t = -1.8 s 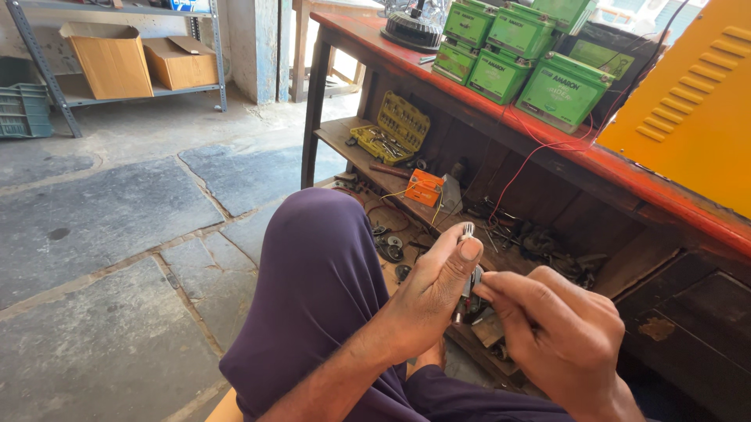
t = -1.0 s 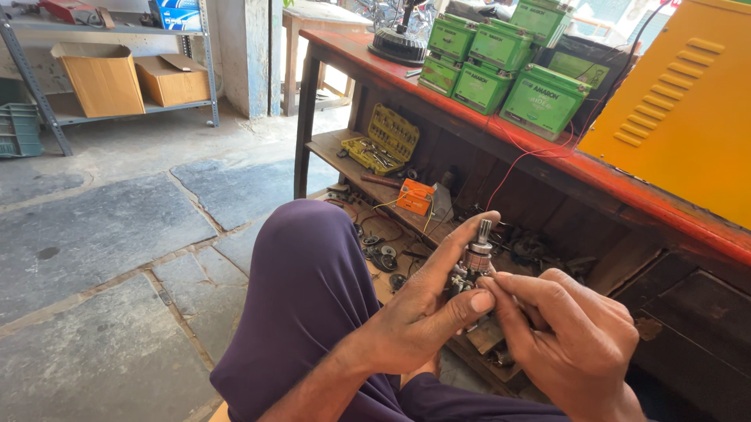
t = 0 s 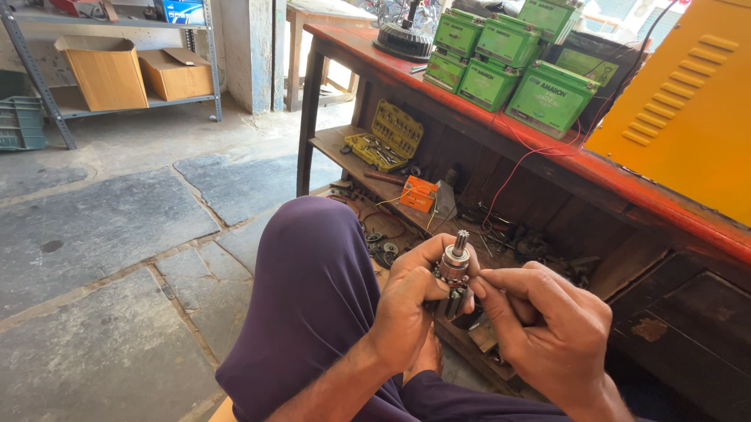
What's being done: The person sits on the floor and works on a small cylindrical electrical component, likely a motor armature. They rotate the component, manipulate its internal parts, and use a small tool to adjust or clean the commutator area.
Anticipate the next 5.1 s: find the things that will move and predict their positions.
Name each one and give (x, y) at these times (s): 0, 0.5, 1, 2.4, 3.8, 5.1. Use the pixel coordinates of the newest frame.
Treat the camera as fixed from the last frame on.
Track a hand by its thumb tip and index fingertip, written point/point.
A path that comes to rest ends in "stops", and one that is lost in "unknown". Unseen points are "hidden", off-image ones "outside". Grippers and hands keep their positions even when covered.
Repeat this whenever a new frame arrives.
small metal motor armature: (452, 277) (442, 277) (431, 269) (447, 255) (481, 270) (440, 276)
left hand: (442, 286)/(469, 268) (436, 249)/(461, 253) (422, 233)/(444, 239) (463, 258)/(436, 215) (495, 299)/(490, 219) (431, 287)/(464, 273)
right hand: (478, 279)/(486, 271) (471, 293)/(471, 284) (458, 308)/(461, 291) (472, 315)/(466, 300) (493, 282)/(498, 270) (474, 302)/(474, 285)

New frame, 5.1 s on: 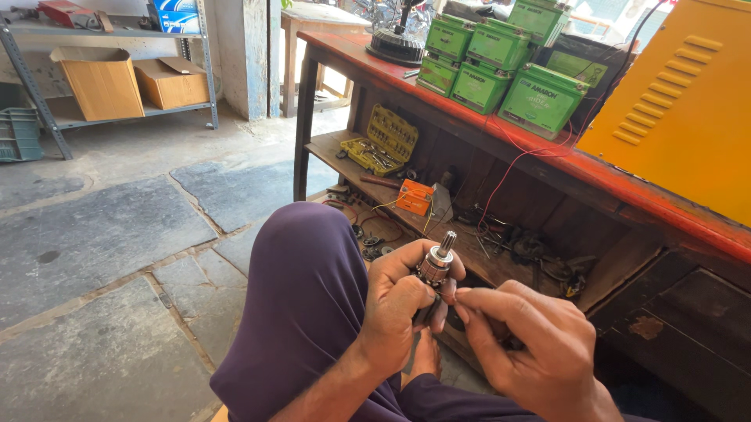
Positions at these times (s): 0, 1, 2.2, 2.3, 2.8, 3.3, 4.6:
small metal motor armature: (433, 279) (434, 286) (428, 262) (433, 266) (452, 282) (454, 291) (437, 273)
left hand: (424, 289)/(456, 276) (422, 237)/(448, 261) (425, 239)/(437, 229) (438, 243)/(445, 231) (451, 248)/(452, 239) (448, 247)/(467, 251) (441, 285)/(457, 242)
right hand: (466, 304)/(466, 288) (463, 300)/(453, 278) (449, 317)/(447, 300) (452, 321)/(446, 301) (465, 306)/(466, 287) (464, 293)/(474, 279) (496, 293)/(497, 253)

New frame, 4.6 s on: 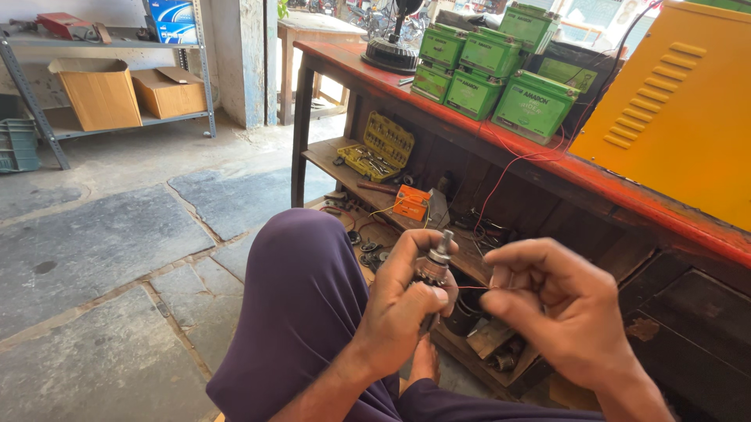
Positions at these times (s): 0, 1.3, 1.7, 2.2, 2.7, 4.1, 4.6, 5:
small metal motor armature: (431, 279) (445, 307) (412, 294) (413, 297) (433, 290) (411, 263) stops
left hand: (435, 291)/(450, 248) (465, 341)/(478, 305) (397, 262)/(424, 273) (403, 268)/(425, 276) (445, 293)/(445, 255) (385, 230)/(423, 217) (384, 231)/(416, 219) (384, 228)/(416, 218)
right hand: (489, 298)/(489, 259) (473, 297)/(481, 291) (446, 304)/(448, 288) (445, 302)/(449, 288) (465, 291)/(471, 282) (448, 304)/(452, 289) (437, 311)/(440, 300) (440, 308)/(442, 293)

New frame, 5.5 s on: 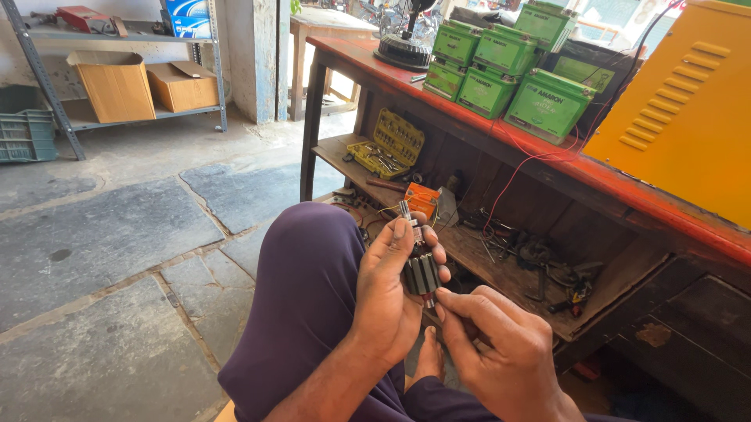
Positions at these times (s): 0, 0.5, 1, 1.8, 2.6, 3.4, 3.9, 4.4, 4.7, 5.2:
small metal motor armature: (419, 263) (432, 250) (440, 263) (451, 294) (451, 299) (455, 304) stops
left hand: (399, 223)/(422, 221) (419, 232)/(430, 209) (456, 248)/(438, 224) (456, 248)/(476, 264) (463, 247)/(466, 281) (468, 254)/(487, 263) (473, 265)/(469, 234) (470, 261)/(470, 235) (461, 250)/(468, 238) (464, 249)/(482, 261)
right hand: (442, 309)/(440, 294) (456, 300)/(453, 289) (463, 310)/(465, 293) (469, 311)/(472, 292) (473, 304)/(475, 292) (476, 299)/(481, 287) (477, 298)/(481, 287) (481, 302)/(488, 290) (478, 310)/(492, 301) (473, 306)/(494, 298)

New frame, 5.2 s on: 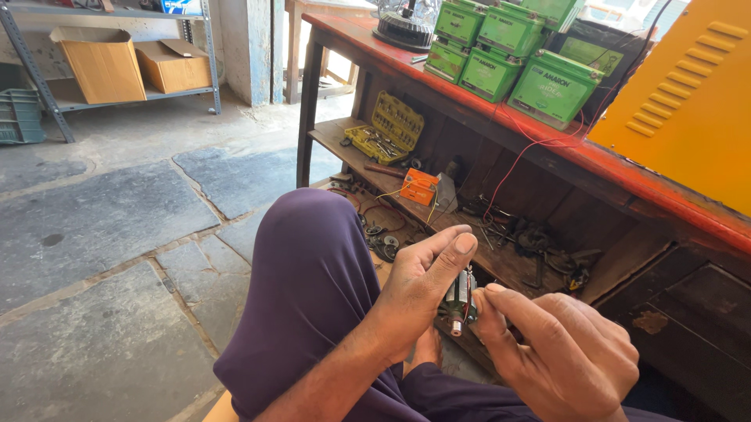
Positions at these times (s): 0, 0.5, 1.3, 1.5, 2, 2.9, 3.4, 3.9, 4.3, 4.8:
small metal motor armature: (461, 292) (456, 290) (462, 292) (463, 294) (466, 285) (440, 269) (428, 254) (443, 235) (438, 238) (445, 234)
left hand: (468, 238)/(486, 250) (462, 237)/(483, 234) (472, 258)/(471, 203) (477, 259)/(476, 202) (468, 253)/(477, 201) (420, 230)/(437, 187) (408, 217)/(413, 186) (438, 226)/(433, 189) (459, 244)/(443, 205) (464, 237)/(450, 190)
right hand: (478, 296)/(501, 289) (468, 290)/(499, 281) (484, 281)/(496, 270) (484, 279)/(495, 271) (490, 272)/(496, 257) (468, 278)/(464, 259) (432, 299)/(452, 265) (455, 280)/(467, 262) (449, 286)/(457, 280) (460, 298)/(469, 273)

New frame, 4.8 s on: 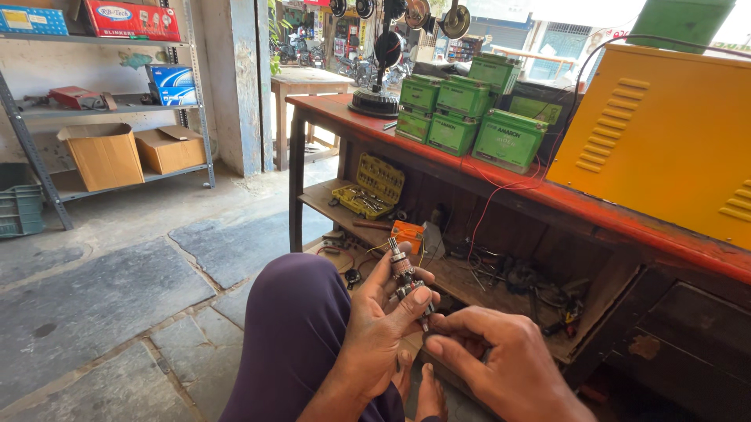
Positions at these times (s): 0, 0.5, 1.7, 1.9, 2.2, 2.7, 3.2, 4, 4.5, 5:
left hand: (425, 290)/(412, 249) (430, 296)/(415, 253) (429, 298)/(410, 255) (432, 304)/(414, 258) (431, 302)/(413, 255) (435, 303)/(418, 253) (419, 292)/(403, 244) (404, 281)/(413, 264) (422, 294)/(426, 266) (424, 294)/(428, 271)
right hand: (433, 348)/(439, 322) (525, 344)/(524, 317) (425, 361)/(418, 372) (425, 359)/(404, 363) (445, 345)/(440, 349) (475, 322)/(449, 276) (448, 328)/(436, 318) (444, 342)/(442, 330) (444, 342)/(455, 336) (445, 346)/(460, 339)

